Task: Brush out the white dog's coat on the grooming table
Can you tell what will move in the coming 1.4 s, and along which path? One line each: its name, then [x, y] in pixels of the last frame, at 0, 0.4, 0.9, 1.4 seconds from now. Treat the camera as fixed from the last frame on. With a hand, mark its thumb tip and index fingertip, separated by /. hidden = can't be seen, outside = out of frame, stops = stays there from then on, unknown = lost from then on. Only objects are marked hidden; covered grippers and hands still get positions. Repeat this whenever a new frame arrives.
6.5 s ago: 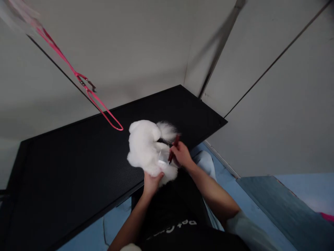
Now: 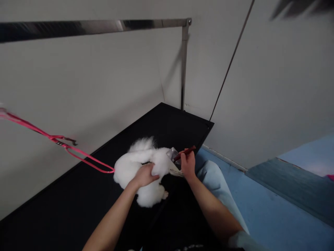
slicker brush with dark red handle: [179, 154] [170, 159] [174, 152] [170, 154]
left hand: [159, 176]/[157, 170] [154, 176]/[155, 171] [151, 176]/[153, 175] [151, 176]/[152, 177]
right hand: [178, 156]/[179, 153] [175, 154]/[177, 152] [172, 152]/[174, 149] [172, 150]/[174, 149]

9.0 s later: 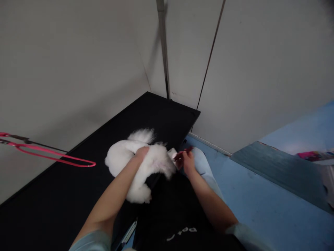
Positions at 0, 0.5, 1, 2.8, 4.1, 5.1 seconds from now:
slicker brush with dark red handle: [178, 156] [188, 165] [167, 182] [178, 185] [179, 185] [145, 184]
small fluffy white dog: [136, 163] [137, 165] hidden [140, 169] hidden [127, 193]
right hand: [183, 153]/[184, 152] [191, 160]/[193, 160] [172, 196]/[167, 194] [184, 200]/[178, 202] [184, 199]/[179, 202] [147, 192]/[147, 185]

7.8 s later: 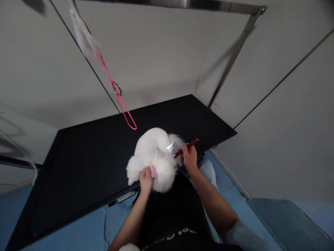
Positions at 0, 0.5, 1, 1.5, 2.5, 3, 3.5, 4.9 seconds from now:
slicker brush with dark red handle: [179, 150] [180, 154] [168, 177] [167, 173] [165, 166] [176, 147] [171, 149] [160, 153]
left hand: [148, 167]/[150, 175] [150, 167]/[151, 175] [149, 166]/[151, 175] [154, 169]/[152, 177] [157, 173]/[157, 174] [155, 174]/[154, 179] unknown
right hand: [178, 149]/[178, 150] [178, 154]/[179, 154] [174, 160]/[176, 160] unknown

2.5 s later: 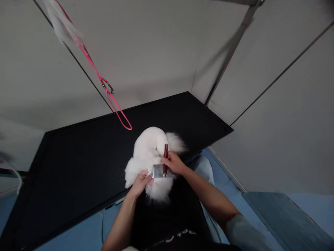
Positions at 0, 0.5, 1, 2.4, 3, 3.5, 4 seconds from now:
slicker brush with dark red handle: [164, 167] [175, 147] [169, 148] [159, 153] [170, 156] [167, 172] [186, 159]
right hand: [167, 152]/[168, 151] [173, 147]/[174, 147] [167, 147]/[168, 147] [161, 146]/[162, 146] [172, 150]/[173, 150] [176, 157]/[177, 156] [186, 159]/[186, 158]

